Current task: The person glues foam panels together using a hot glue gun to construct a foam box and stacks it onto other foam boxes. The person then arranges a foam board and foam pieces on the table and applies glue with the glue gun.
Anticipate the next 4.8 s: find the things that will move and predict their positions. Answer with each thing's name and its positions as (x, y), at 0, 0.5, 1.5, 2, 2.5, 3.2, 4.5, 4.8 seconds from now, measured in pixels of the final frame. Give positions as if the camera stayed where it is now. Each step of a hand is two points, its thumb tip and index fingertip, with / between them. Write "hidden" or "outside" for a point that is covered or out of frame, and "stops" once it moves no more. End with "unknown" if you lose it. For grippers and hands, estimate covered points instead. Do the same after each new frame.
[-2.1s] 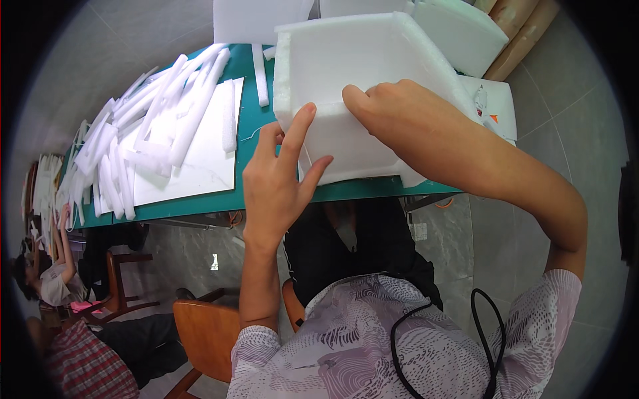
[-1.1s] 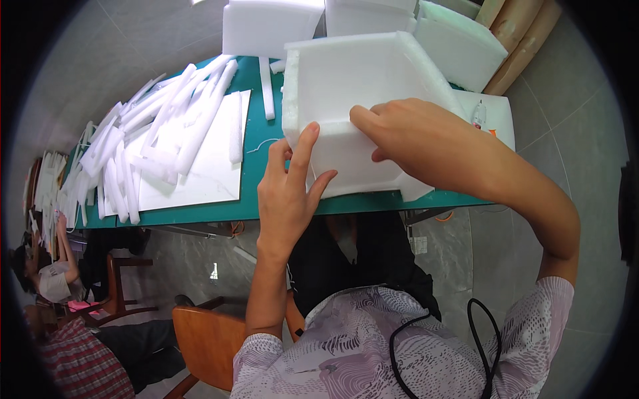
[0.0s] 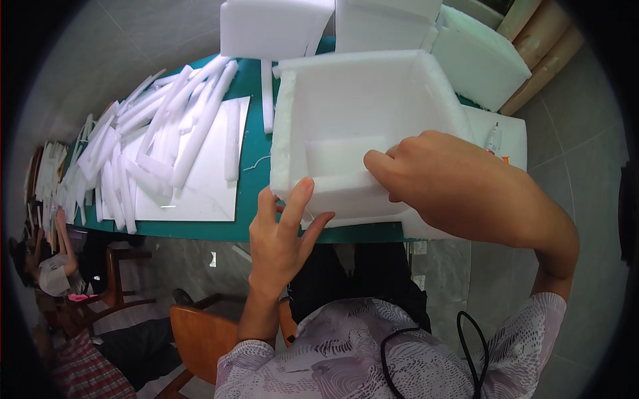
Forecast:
white foam box: (361, 140) (363, 145) (358, 148) (372, 146) (365, 170) (376, 188) (366, 49) outside
left hand: (327, 212)/(310, 176) (328, 214)/(310, 178) (317, 227)/(308, 199) (326, 229)/(264, 201) (317, 248)/(308, 229) (306, 266)/(298, 240) (267, 204)/(234, 159) (178, 122)/(148, 94)
right hand: (420, 183)/(407, 178) (416, 182)/(406, 179) (405, 204)/(413, 198) (443, 221)/(439, 102) (446, 176)/(440, 163) (431, 201)/(421, 188) (466, 161)/(449, 126) (410, 82)/(408, 22)

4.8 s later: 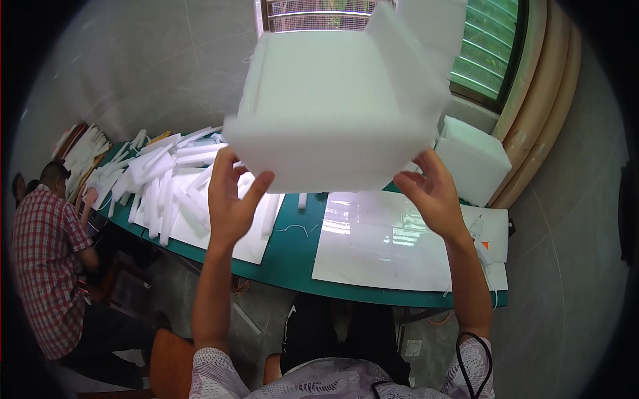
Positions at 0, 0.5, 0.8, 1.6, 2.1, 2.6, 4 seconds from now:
white foam box: (334, 110) (310, 82) (318, 63) (339, 67) (324, 66) stops
left hand: (270, 171)/(256, 147) (243, 41)/(254, 44) (263, 11)/(274, 16) (311, 33)/(302, 26) (268, 56)/(256, 44) (233, 93)/(226, 78) (326, 179)/(308, 152)
right hand: (397, 178)/(402, 142) (370, 51)/(363, 50) (359, 27)/(369, 19) (372, 56)/(373, 33) (369, 57)/(369, 42) (353, 76)/(352, 61) (335, 174)/(334, 168)

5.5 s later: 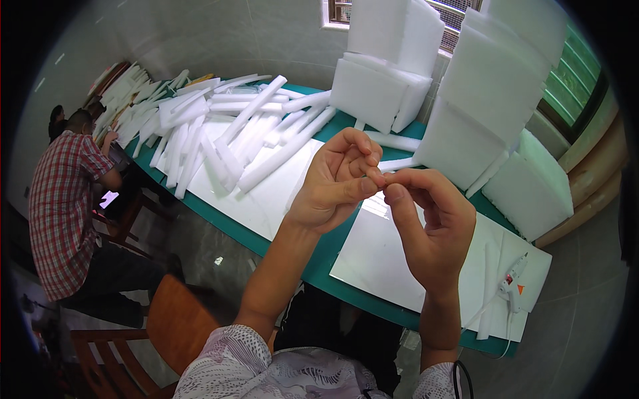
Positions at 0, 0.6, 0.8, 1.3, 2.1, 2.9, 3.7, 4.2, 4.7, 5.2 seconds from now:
square white foam sheet: (178, 106) (178, 106) (178, 106) (178, 106) (178, 106) (178, 106) (178, 106) (178, 106) (170, 114) (153, 99)
left hand: (367, 186)/(360, 146) (365, 183)/(360, 148) (353, 187)/(347, 151) (339, 197)/(333, 175) (253, 162)/(245, 147) (291, 194)/(292, 182) (271, 164)/(267, 149) (168, 127)/(158, 124) (179, 109)/(166, 110) (148, 121)/(142, 114)
right hand: (389, 189)/(392, 178) (390, 183)/(389, 179) (399, 183)/(393, 190) (351, 198)/(356, 198) (416, 233)/(413, 232) (455, 289)/(461, 273) (438, 297)/(441, 285) (440, 290)/(443, 281) (448, 285)/(452, 277) (449, 276)/(451, 268)

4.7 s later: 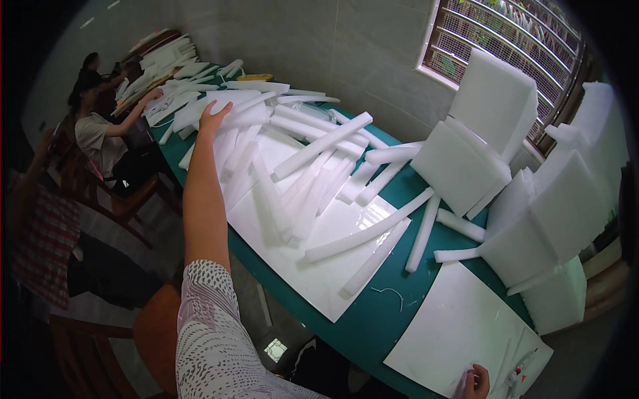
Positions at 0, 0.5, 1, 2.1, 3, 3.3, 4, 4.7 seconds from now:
square white foam sheet: (218, 107) (208, 86) (440, 328) (456, 346) (447, 346) stops
short white foam strip: (243, 118) hidden hidden (437, 323) (446, 319) (444, 317) (425, 298) (431, 304)
white hot glue gun: (517, 375) (517, 375) (517, 375) (517, 375) (517, 375) (515, 367) (547, 359) (502, 326)
left hand: (230, 105)/(212, 100) (192, 112)/(186, 100) (387, 341)/(406, 319) (433, 316)/(451, 288) (440, 315)/(456, 291) (440, 309)/(459, 285) (426, 294)/(443, 268) (425, 297)/(441, 272)
right hand: (472, 372)/(475, 365) (474, 365)/(477, 357) (460, 356)/(488, 327) (473, 362)/(491, 341) (511, 376)/(523, 365) (510, 388)/(524, 370) (538, 364)/(536, 360) (494, 339)/(488, 336)

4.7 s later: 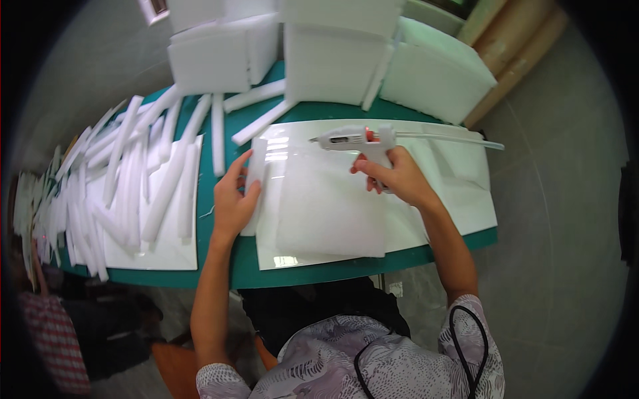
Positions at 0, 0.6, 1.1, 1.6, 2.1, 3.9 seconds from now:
white hot glue gun: (365, 143) (339, 144) (341, 144) (344, 150) (342, 168) (343, 192)
right hand: (359, 163)/(357, 165) (333, 161)/(339, 166) (334, 157)/(343, 169) (338, 165)/(342, 170) (338, 186)/(339, 186) (340, 211)/(344, 213)

